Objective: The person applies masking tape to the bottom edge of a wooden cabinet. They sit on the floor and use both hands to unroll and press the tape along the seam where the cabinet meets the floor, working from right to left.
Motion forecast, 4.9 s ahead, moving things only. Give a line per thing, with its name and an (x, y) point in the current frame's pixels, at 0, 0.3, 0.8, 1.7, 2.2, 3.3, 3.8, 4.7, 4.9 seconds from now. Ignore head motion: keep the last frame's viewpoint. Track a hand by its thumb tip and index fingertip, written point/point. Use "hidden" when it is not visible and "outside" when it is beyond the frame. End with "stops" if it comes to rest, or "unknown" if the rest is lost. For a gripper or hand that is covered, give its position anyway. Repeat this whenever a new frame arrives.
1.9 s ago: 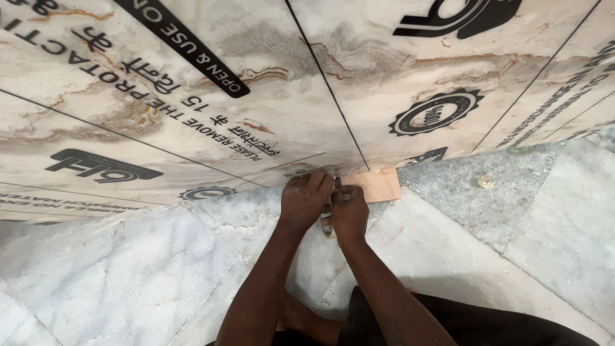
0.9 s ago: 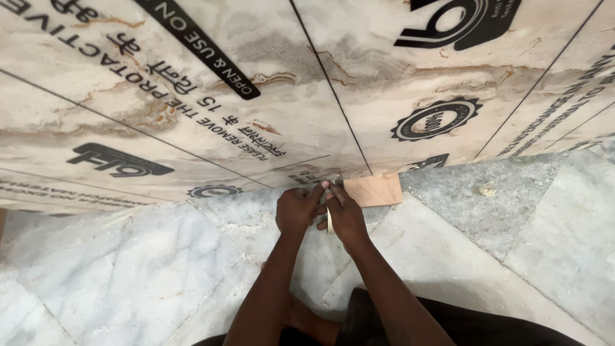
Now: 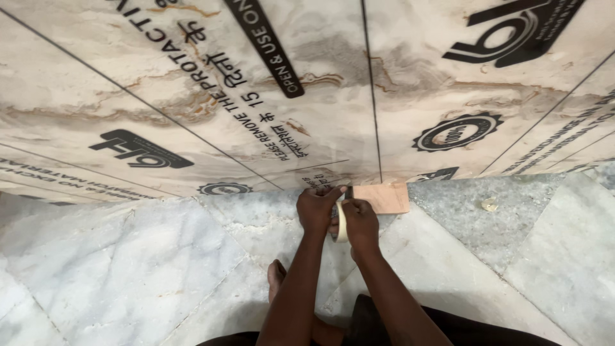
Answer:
roll of masking tape: (339, 221) (341, 220) (343, 225) (340, 224) (339, 219) (345, 230) (334, 225) (372, 278) (371, 276)
left hand: (344, 187)/(330, 196) (342, 185)/(328, 198) (344, 189)/(332, 200) (327, 189)/(343, 194) (329, 189)/(332, 188) (349, 200)/(347, 205) (343, 195)/(341, 199) (340, 189)/(341, 196) (329, 186)/(335, 189)
right hand: (345, 202)/(343, 203) (344, 200)/(346, 197) (341, 206)/(345, 207) (347, 200)/(342, 196) (353, 201)/(349, 200) (351, 204)/(346, 208) (339, 206)/(337, 216) (369, 251)/(360, 257) (370, 250)/(360, 256)

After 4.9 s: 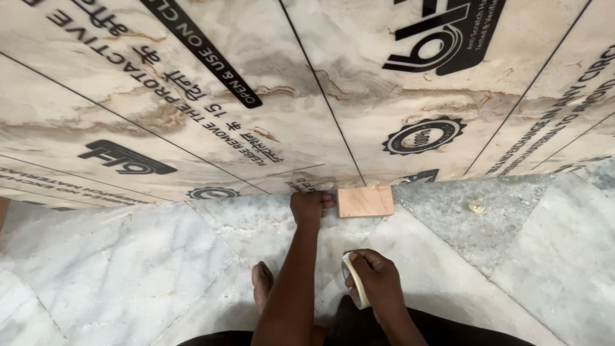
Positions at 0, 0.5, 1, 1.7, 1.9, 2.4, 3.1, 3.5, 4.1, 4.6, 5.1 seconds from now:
roll of masking tape: (355, 281) (356, 278) (357, 274) (360, 272) (360, 274) (362, 271) (371, 273) (369, 275) (381, 276) stops
left hand: (318, 190)/(325, 193) (315, 206)/(318, 196) (329, 199)/(317, 182) (326, 197)/(321, 182) (343, 193)/(332, 180) (337, 187)/(334, 183) (296, 198)/(295, 199) (293, 209)/(283, 209) (314, 197)/(282, 194) (277, 189)/(260, 190) (250, 181)/(241, 189)
right hand: (353, 255)/(345, 261) (355, 253)/(347, 257) (358, 250)/(351, 253) (363, 247)/(355, 248) (363, 249)/(356, 252) (364, 249)/(356, 249) (373, 253)/(367, 251) (371, 253)/(366, 251) (383, 255)/(379, 252) (382, 255)/(378, 253) (388, 253)/(385, 249)

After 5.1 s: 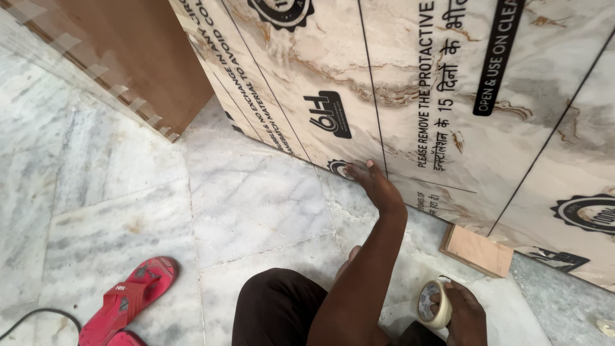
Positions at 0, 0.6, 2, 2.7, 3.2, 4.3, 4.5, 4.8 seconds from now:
roll of masking tape: (433, 304) (437, 305) (397, 236) (390, 239) (389, 236) (392, 235) stops
left hand: (369, 161)/(349, 165) (324, 151)/(321, 159) (407, 206)/(405, 204) (406, 208)/(402, 206) (407, 207)/(398, 203) (407, 203)/(400, 204) (409, 203)/(398, 207) (410, 203)/(394, 206)
right hand: (449, 288)/(445, 284) (453, 289)/(448, 287) (402, 218)/(403, 216) (400, 217)/(394, 217) (401, 218)/(394, 217) (405, 212)/(397, 216) stops

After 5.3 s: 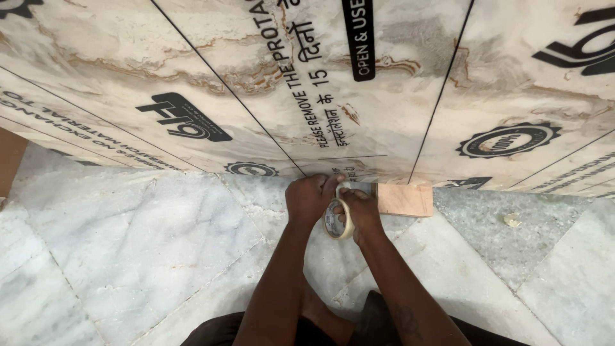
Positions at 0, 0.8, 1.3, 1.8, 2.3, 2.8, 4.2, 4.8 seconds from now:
roll of masking tape: (338, 218) (344, 215) (343, 215) (345, 217) (344, 217) (345, 219) (349, 207) (347, 210)
left hand: (345, 179)/(327, 191) (343, 184)/(330, 192) (349, 177)/(330, 193) (350, 180)/(328, 192) (351, 181)/(328, 195) (351, 183)/(328, 196) (341, 182)/(345, 182) (342, 182)/(340, 185)
right hand: (343, 190)/(338, 195) (347, 186)/(342, 193) (346, 187)/(339, 194) (346, 189)/(342, 191) (348, 190)/(342, 197) (347, 191)/(343, 197) (350, 183)/(350, 187) (351, 190)/(347, 190)

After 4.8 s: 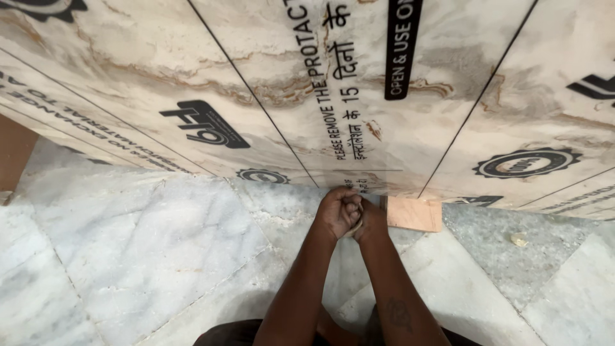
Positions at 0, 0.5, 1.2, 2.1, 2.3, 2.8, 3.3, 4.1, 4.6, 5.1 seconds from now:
roll of masking tape: (355, 218) (342, 219) (340, 215) (345, 224) (342, 218) (341, 217) (339, 232) (344, 218) stops
left hand: (352, 190)/(350, 193) (333, 184)/(338, 187) (342, 188)/(337, 186) (345, 187)/(339, 183) (346, 189)/(324, 195) (351, 187)/(315, 192) (347, 182)/(313, 188) (344, 189)/(323, 195) (344, 191)/(326, 198) (339, 188)/(338, 199)
right hand: (359, 198)/(356, 198) (360, 205)/(357, 198) (340, 198)/(348, 193) (350, 190)/(341, 193) (347, 187)/(341, 193) (347, 190)/(342, 196) (343, 204)/(339, 205) (345, 190)/(340, 198) (343, 193)/(340, 197) (340, 193)/(339, 201)

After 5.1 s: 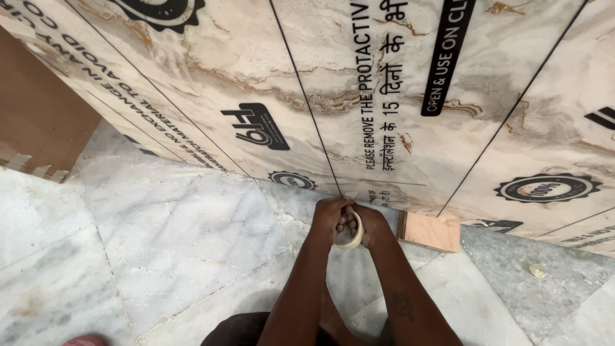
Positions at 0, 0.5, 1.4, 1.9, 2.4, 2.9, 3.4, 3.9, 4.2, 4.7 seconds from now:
roll of masking tape: (350, 229) (351, 221) (351, 221) (350, 221) (345, 228) (345, 231) (349, 231) (354, 236) (403, 242) (416, 259)
left hand: (349, 198)/(348, 208) (347, 196)/(347, 204) (348, 196)/(348, 201) (348, 197)/(347, 201) (348, 195)/(343, 206) (346, 196)/(340, 201) (348, 195)/(340, 201) (336, 189)/(336, 193) (318, 201)/(315, 184) outside
right hand: (349, 203)/(348, 212) (350, 200)/(351, 207) (356, 203)/(350, 208) (350, 200)/(351, 208) (345, 201)/(349, 206) (355, 213)/(346, 206) (360, 214)/(351, 205) (373, 220)/(366, 210) (407, 237)/(406, 216) (417, 249)/(422, 235)

